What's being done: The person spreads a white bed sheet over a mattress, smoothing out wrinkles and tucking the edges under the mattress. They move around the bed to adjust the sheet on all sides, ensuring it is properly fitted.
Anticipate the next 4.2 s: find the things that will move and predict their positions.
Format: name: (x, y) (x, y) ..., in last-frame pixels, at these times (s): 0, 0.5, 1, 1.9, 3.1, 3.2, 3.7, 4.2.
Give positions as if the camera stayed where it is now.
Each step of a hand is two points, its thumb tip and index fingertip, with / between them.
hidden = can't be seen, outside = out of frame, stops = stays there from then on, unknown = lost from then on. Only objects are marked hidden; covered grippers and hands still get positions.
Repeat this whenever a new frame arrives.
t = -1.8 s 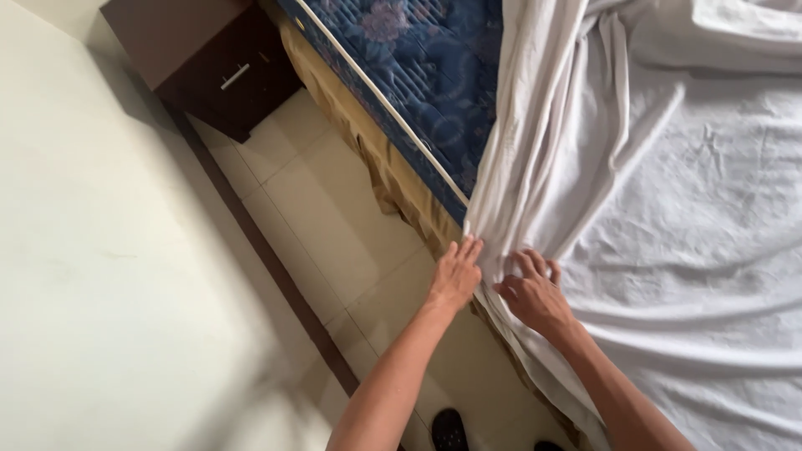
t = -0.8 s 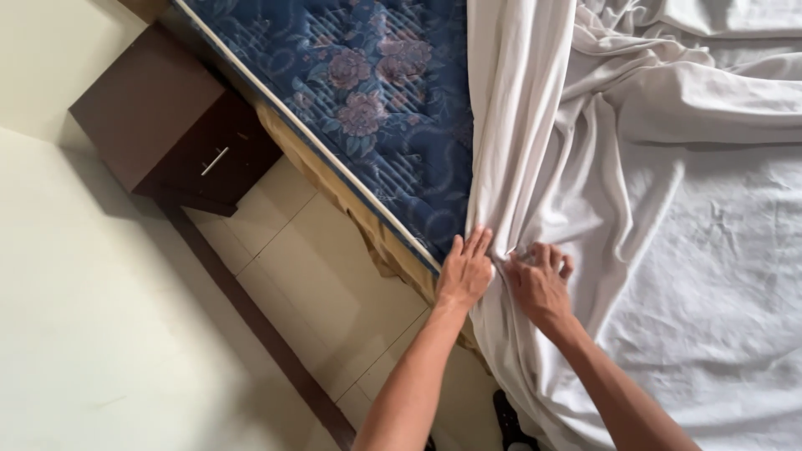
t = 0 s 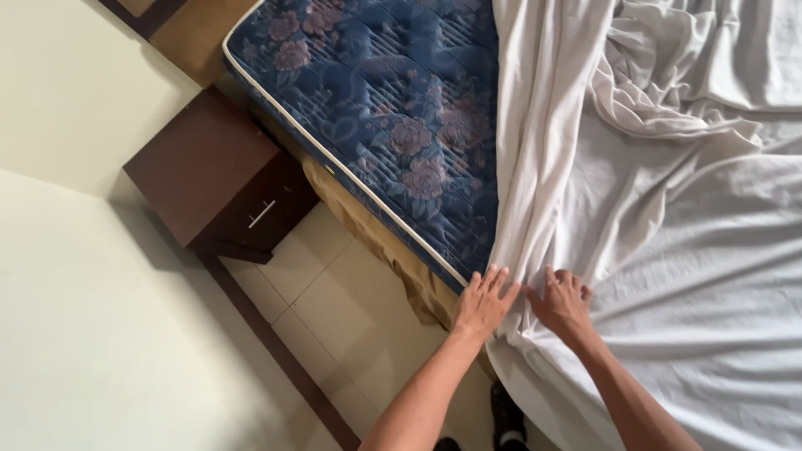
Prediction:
white bed sheet: (652, 225) (625, 201) (609, 188) (587, 196) (582, 161) (585, 162) (570, 156) (526, 146)
left hand: (500, 294)/(516, 274) (492, 246)/(490, 238) (458, 262)/(460, 249) (408, 233)/(412, 221) (443, 178)/(447, 148) (457, 175)/(453, 138) (472, 156)/(479, 150) (384, 170)/(390, 158)
right hand: (525, 285)/(545, 262) (511, 256)/(511, 256) (473, 263)/(473, 259) (553, 236)/(558, 239) (498, 175)/(509, 189) (492, 172)/(507, 181) (515, 175)/(537, 167) (400, 181)/(406, 176)

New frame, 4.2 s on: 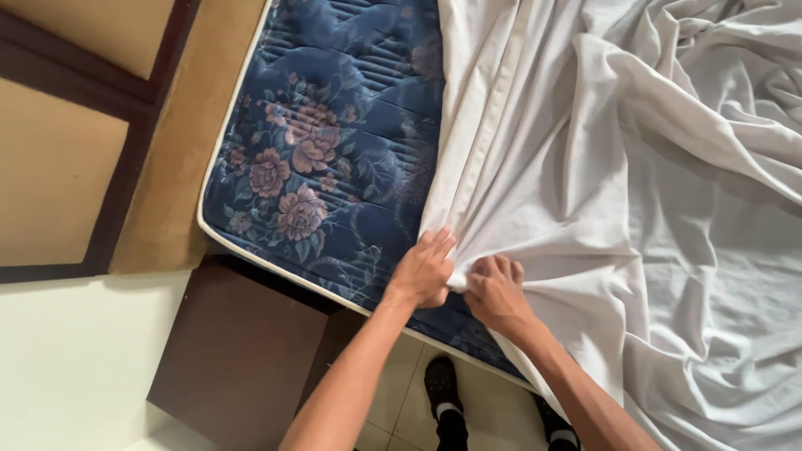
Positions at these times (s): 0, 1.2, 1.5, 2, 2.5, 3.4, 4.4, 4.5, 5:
white bed sheet: (633, 213) (652, 215) (662, 211) (651, 212) (612, 206) (578, 184) (487, 163) (471, 163) (431, 172)
left hand: (447, 283)/(446, 265) (475, 251)/(490, 221) (484, 246)/(500, 215) (479, 236)/(503, 201) (420, 254)/(423, 241) (387, 235)/(410, 201) (330, 253)/(323, 236) (324, 245)/(316, 222) (307, 248)/(279, 224)
right hand: (472, 290)/(473, 279) (493, 274)/(491, 264) (518, 246)/(547, 220) (518, 249)/(515, 244) (440, 274)/(446, 261) (434, 233)/(436, 237) (399, 186)/(411, 163) (394, 184)/(399, 172) (309, 239)/(303, 236)

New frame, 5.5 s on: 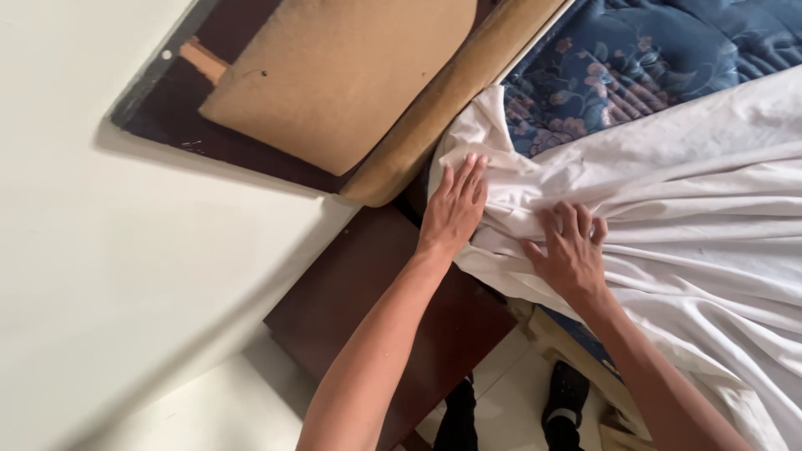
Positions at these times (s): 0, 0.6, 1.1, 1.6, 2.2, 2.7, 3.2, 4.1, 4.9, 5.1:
white bed sheet: (658, 225) (691, 246) (674, 266) (714, 295) (753, 337) (756, 360) (726, 373) (709, 363) (709, 352) (700, 322)
left hand: (474, 199)/(485, 175) (447, 223)/(441, 213) (453, 227)/(450, 219) (528, 236)/(534, 203) (555, 241)/(550, 230) (577, 258)/(596, 228) (564, 253)/(564, 249) (506, 258)/(508, 238) (481, 252)/(482, 246) (490, 241)/(491, 214)
right hand: (526, 242)/(542, 213) (506, 262)/(504, 251) (536, 293)/(570, 262) (545, 336)/(539, 330) (621, 344)/(635, 329) (644, 339)/(667, 324) (659, 283)/(667, 242) (528, 309)/(526, 289) (622, 284)/(636, 245) (596, 263)/(604, 217)

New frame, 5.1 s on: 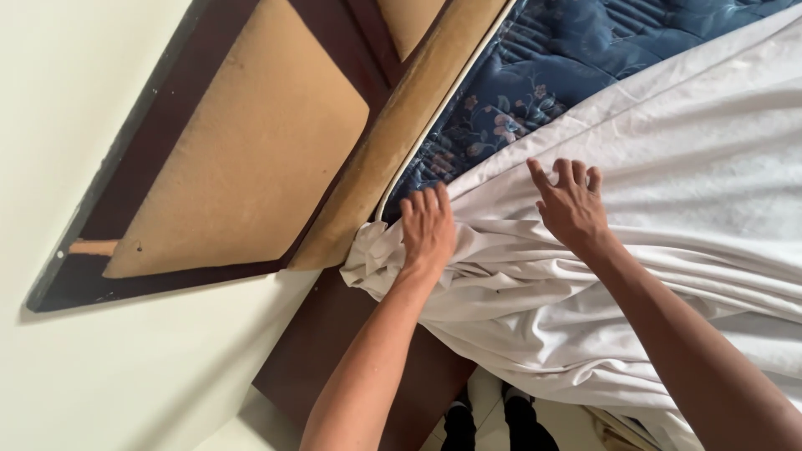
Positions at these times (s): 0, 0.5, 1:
white bed sheet: (639, 225) (633, 191) (658, 226)
left hand: (441, 210)/(435, 185) (440, 172)/(441, 169) (514, 192)/(495, 195)
right hand: (541, 205)/(532, 160) (527, 164)/(520, 124) (530, 199)/(543, 193)

